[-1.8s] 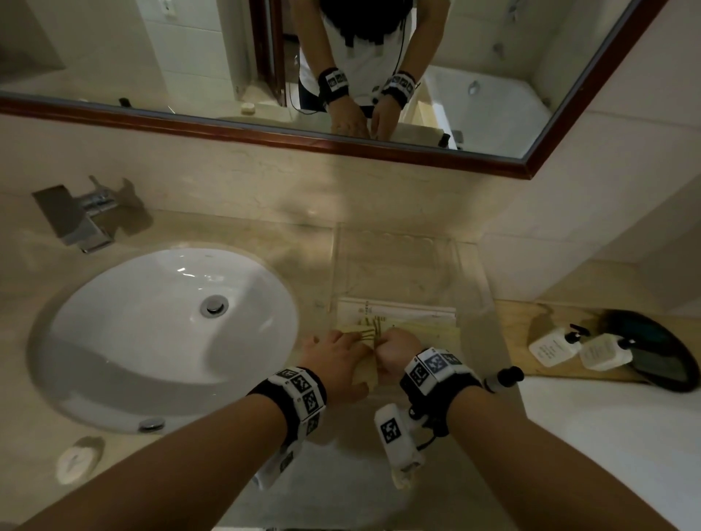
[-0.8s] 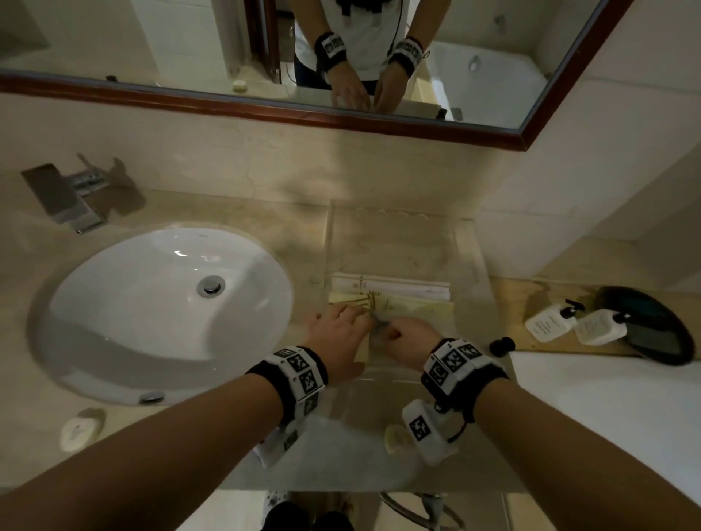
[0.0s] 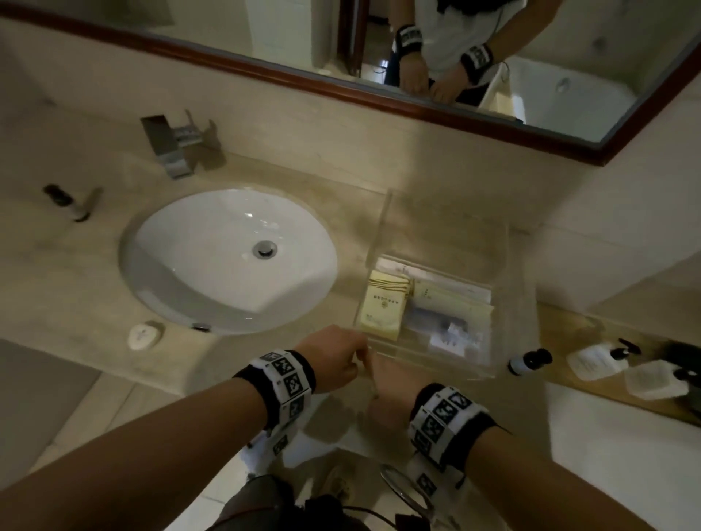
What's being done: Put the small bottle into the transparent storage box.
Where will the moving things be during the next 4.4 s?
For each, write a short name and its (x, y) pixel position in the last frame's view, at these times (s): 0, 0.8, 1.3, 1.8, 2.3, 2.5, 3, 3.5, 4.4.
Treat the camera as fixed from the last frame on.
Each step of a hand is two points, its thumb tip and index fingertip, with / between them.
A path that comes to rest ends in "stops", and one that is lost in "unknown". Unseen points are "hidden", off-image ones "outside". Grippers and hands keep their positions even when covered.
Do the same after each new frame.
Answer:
small dark bottle with white label: (66, 203) (66, 203) (66, 203) (64, 201) (76, 203) (102, 201) (180, 214) (305, 254) (465, 327)
left hand: (354, 358)/(363, 352) (96, 315)/(113, 299) (21, 270)/(38, 260) outside (16, 221)/(15, 217) (63, 208)/(53, 211) (168, 220)/(169, 216) (293, 264)/(297, 254) (414, 323)/(425, 306)
right hand: (360, 399)/(355, 358) (129, 336)/(119, 326) (74, 257)/(75, 247) (36, 200)/(57, 179) (53, 196)/(66, 192) (82, 196)/(95, 193) (158, 213)/(161, 208) (303, 255)/(301, 243) (470, 328)/(472, 322)

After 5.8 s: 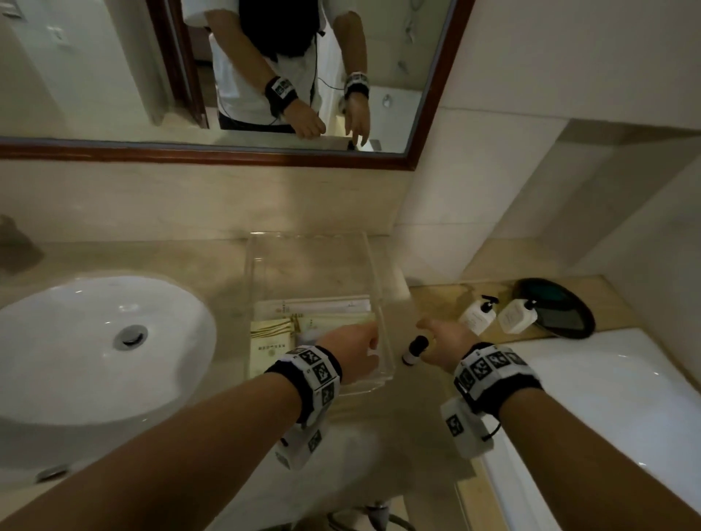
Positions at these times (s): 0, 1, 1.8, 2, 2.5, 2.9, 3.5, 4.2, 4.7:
small dark bottle with white label: (414, 350) (371, 338) (354, 365) (353, 364) (346, 356) stops
round white wrapped puck: hidden hidden hidden hidden (320, 346) (315, 352) (311, 351) (337, 350) (338, 350)
round cream wrapped puck: hidden hidden hidden hidden (370, 345) (364, 342) (337, 349) (362, 345) hidden
left hand: (376, 353)/(371, 345) (377, 347)/(368, 330) (327, 366)/(319, 368) (324, 366)/(317, 366) (317, 354)/(322, 331) (318, 360)/(325, 337) (307, 349)/(314, 333) (334, 350)/(340, 333) (330, 348)/(341, 330)
right hand: (420, 348)/(419, 320) (375, 352)/(373, 338) (380, 360)/(374, 347) (375, 361)/(372, 358) (357, 358)/(362, 335) (346, 350)/(353, 334) (330, 353)/(319, 339) (350, 345)/(349, 330) (361, 347)/(357, 341)

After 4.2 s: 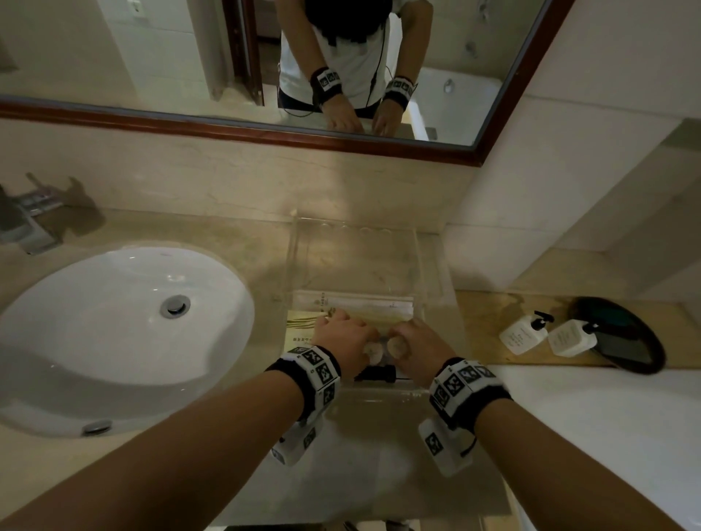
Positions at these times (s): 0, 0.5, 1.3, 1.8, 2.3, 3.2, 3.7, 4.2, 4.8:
transparent storage box: (353, 328) (353, 328) (353, 328) (353, 328) (354, 330) (350, 306) (352, 290) (358, 281) (359, 279)
round cream wrapped puck: (396, 347) hidden hidden (406, 334) stops
left hand: (370, 353)/(378, 335) (366, 350)/(379, 332) (316, 341)/(327, 322) (332, 376)/(336, 331) (324, 393)/(334, 328) (305, 363)/(323, 307) (308, 342)/(323, 286) (319, 331)/(326, 277) (324, 335)/(342, 282)
right hand: (388, 350)/(387, 334) (399, 354)/(396, 346) (355, 387)/(356, 374) (366, 393)/(364, 381) (364, 393)/(368, 378) (354, 363)/(360, 348) (354, 343)/(359, 329) (366, 328)/(370, 317) (367, 328)/(363, 318)

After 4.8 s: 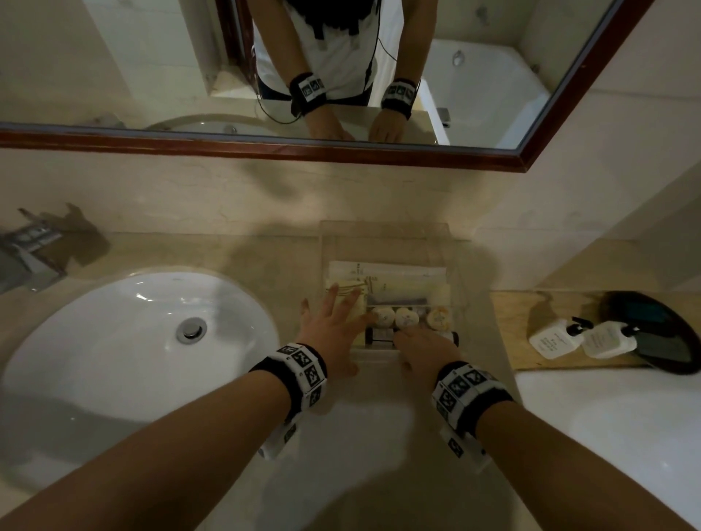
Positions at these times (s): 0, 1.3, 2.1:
transparent storage box: (390, 301) (386, 277) (387, 263)
left hand: (358, 369)/(373, 308) (347, 323)/(360, 285) (346, 320)/(360, 284)
right hand: (404, 358)/(397, 345) (404, 328)/(408, 287) (407, 311)/(408, 284)

